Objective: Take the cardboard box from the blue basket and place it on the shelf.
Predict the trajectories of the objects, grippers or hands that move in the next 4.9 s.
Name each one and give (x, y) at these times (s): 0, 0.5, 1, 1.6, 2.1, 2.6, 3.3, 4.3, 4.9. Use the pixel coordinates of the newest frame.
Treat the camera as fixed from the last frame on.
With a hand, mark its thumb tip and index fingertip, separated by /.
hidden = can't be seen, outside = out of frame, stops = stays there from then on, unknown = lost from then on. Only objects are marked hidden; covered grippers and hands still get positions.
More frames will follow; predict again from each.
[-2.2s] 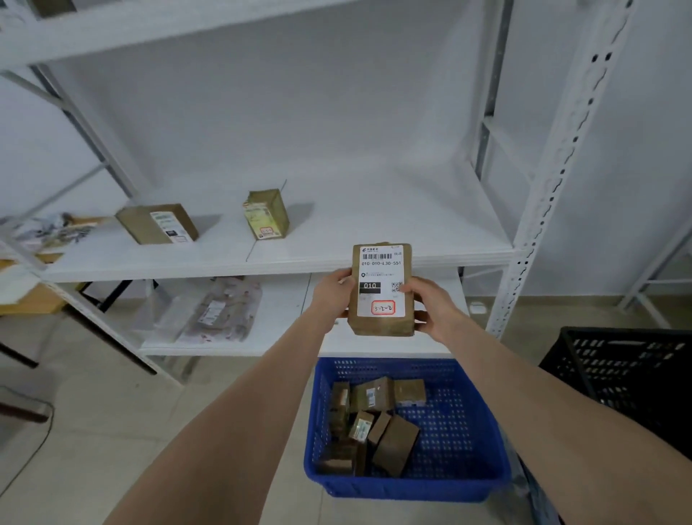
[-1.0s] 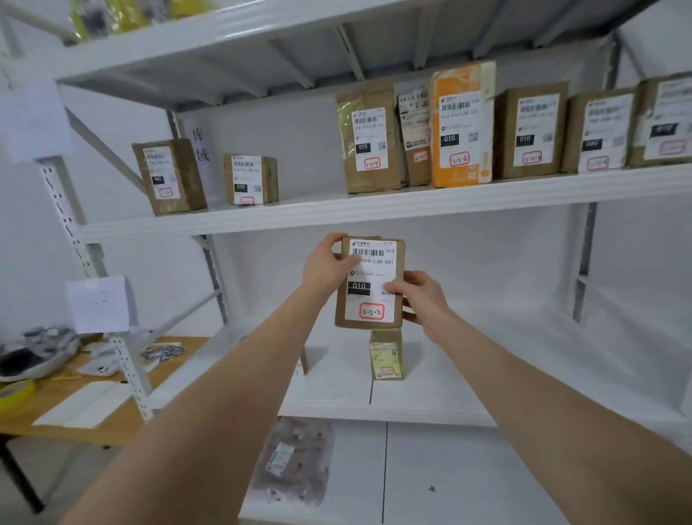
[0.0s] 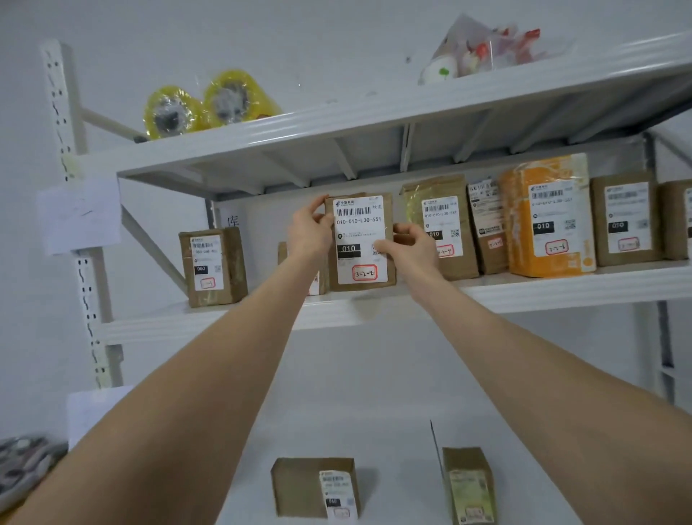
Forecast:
small flat cardboard box with white label: (361, 241) (331, 246) (331, 247) (347, 247) (308, 249) (273, 261) (277, 271) stops
left hand: (328, 211)/(322, 193) (284, 224)/(283, 207) (291, 234)/(285, 216) (312, 234)/(302, 212) (262, 234)/(252, 211) (214, 233)/(214, 227) (234, 260)/(231, 228) (241, 261)/(239, 234) (298, 280)/(307, 251)
right hand: (375, 243)/(389, 229) (326, 249)/(338, 241) (327, 250)/(339, 242) (348, 248)/(358, 238) (296, 252)/(306, 241) (251, 265)/(259, 257) (241, 285)/(238, 229) (250, 280)/(246, 229) (321, 291)/(336, 256)

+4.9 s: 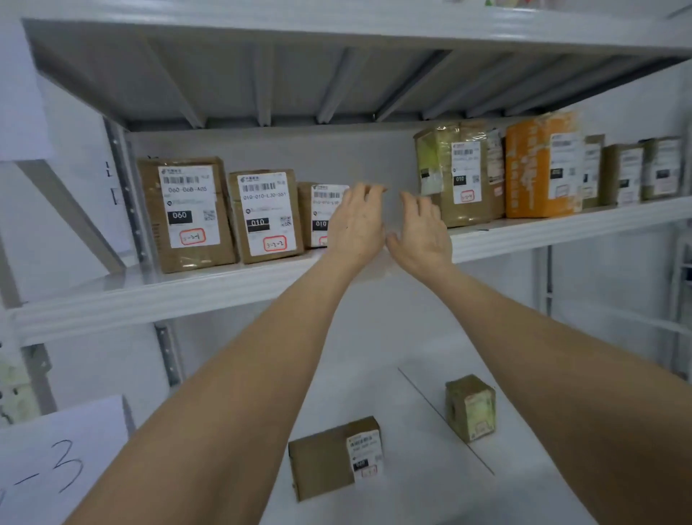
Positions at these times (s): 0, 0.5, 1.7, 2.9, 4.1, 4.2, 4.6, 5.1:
tall cardboard box with white label: hidden outside hidden outside outside outside outside (681, 440)
left hand: (371, 219)/(379, 183) (509, 342)/(523, 311) outside outside outside outside outside/(649, 442) outside/(682, 479)
right hand: (390, 232)/(405, 192) (550, 363)/(547, 331) outside outside outside outside outside outside

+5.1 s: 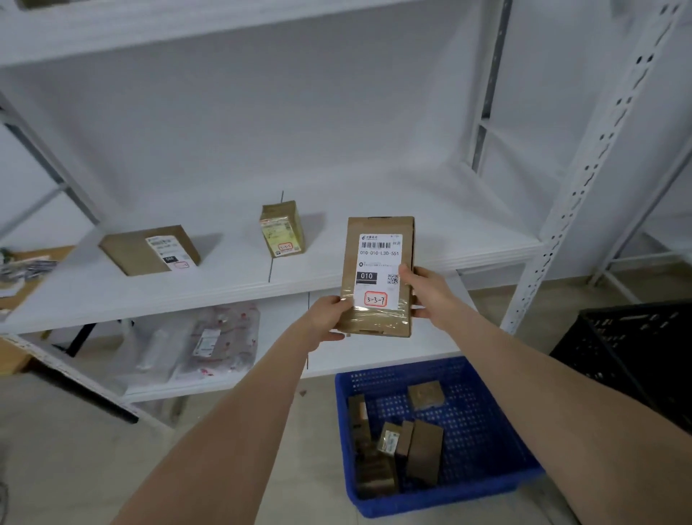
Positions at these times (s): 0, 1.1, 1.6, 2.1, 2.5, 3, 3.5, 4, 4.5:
tall cardboard box with white label: (377, 276) (365, 253) (414, 223) (401, 220) (399, 220) (406, 214) (400, 208) (392, 197) (392, 195)
left hand: (352, 300)/(352, 303) (345, 273)/(345, 263) (395, 239)/(383, 223) (387, 235)/(379, 221) (395, 224)/(367, 204) (394, 207)/(396, 176) (384, 201)/(387, 175) (376, 191)/(379, 169) (378, 194)/(378, 167)
right hand: (398, 267)/(397, 272) (380, 309)/(387, 282) (420, 255)/(431, 241) (421, 239)/(423, 223) (418, 240)/(424, 223) (424, 201)/(412, 178) (418, 198)/(408, 178) (405, 191)/(399, 171) (411, 198)/(403, 166)

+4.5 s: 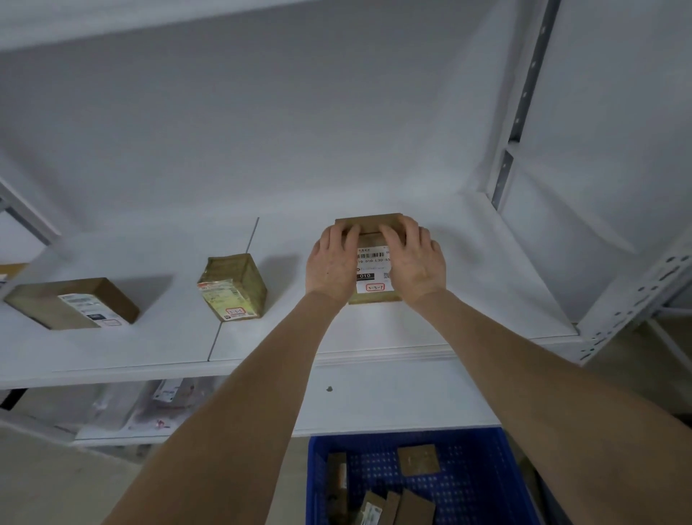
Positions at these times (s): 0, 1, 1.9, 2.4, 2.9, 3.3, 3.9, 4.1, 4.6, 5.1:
chunky taped cardboard box with white label: (417, 460) (417, 460) (417, 460) (413, 470) (418, 475) (427, 469) (440, 462) (433, 434) (432, 414) (437, 401)
left hand: (349, 264)/(352, 225) (353, 456)/(355, 425) (400, 493)/(396, 485) (405, 472)/(400, 466) (408, 498)/(385, 441) (411, 439)/(378, 421) (405, 399)/(409, 414) (385, 398)/(336, 394) (421, 423)/(392, 404) (418, 404)/(395, 382)
right hand: (396, 271)/(386, 225) (408, 452)/(397, 431) (422, 492)/(437, 475) (422, 470)/(430, 465) (438, 460)/(436, 466) (453, 417)/(452, 444) (457, 429)/(453, 443) (455, 425)/(453, 437) (457, 416)/(455, 421) (465, 406)/(465, 417)

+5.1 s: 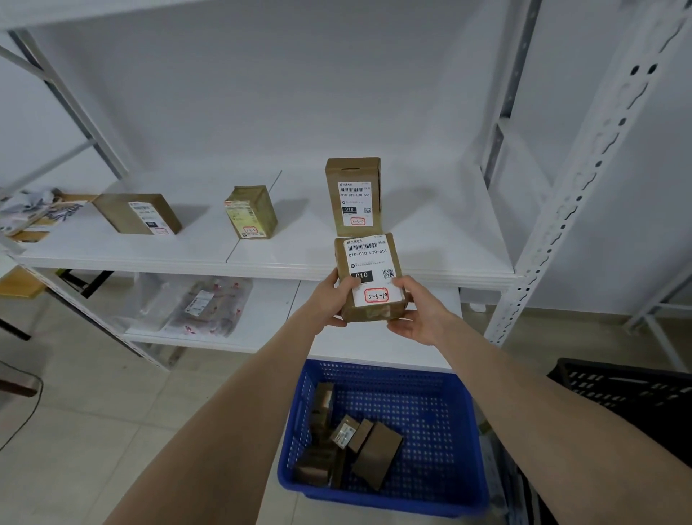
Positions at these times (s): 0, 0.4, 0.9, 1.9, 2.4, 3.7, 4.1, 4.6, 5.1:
chunky taped cardboard box with white label: (370, 277) (374, 289) (399, 268) (449, 241) (449, 240) (448, 224) (455, 217) (466, 221) (466, 221)
left hand: (356, 278)/(348, 270) (353, 279)/(354, 285) (376, 263)/(379, 264) (447, 243)/(443, 234) (439, 231)/(448, 201) (440, 224)/(448, 192) (398, 238)/(404, 209) (343, 318)/(348, 292) (346, 408)/(347, 390)
right hand: (389, 283)/(391, 295) (381, 284)/(386, 296) (402, 277)/(417, 273) (466, 254)/(479, 235) (466, 235)/(463, 207) (460, 225)/(464, 191) (451, 230)/(454, 193) (391, 314)/(386, 288) (385, 401)/(385, 384)

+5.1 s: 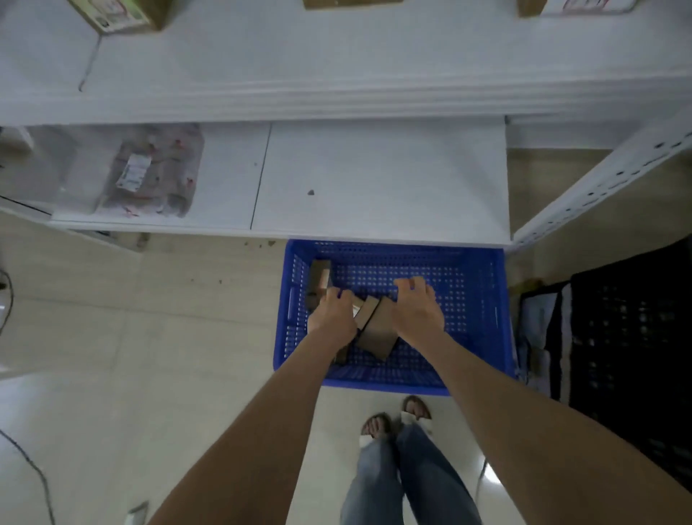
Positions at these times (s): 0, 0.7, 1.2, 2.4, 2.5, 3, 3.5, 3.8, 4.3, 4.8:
long taped cardboard box with orange-edged label: (319, 280) (319, 280) (324, 282) (328, 199) (316, 173) (321, 123) (226, 50) outside (102, 24) outside
left hand: (346, 318)/(346, 291) (338, 313)/(334, 300) (327, 296)/(319, 288) (257, 156)/(272, 180) (222, 109)/(263, 160) (218, 72)/(225, 106) (101, 56)/(119, 49) (102, 79)/(146, 78) outside outside
right hand: (401, 305)/(400, 280) (366, 313)/(367, 305) (343, 302)/(341, 301) (349, 249)/(376, 201) (361, 234)/(375, 164) (413, 133)/(448, 25) (286, 32)/(356, 110) (178, 94)/(226, 78) (122, 49)/outside outside

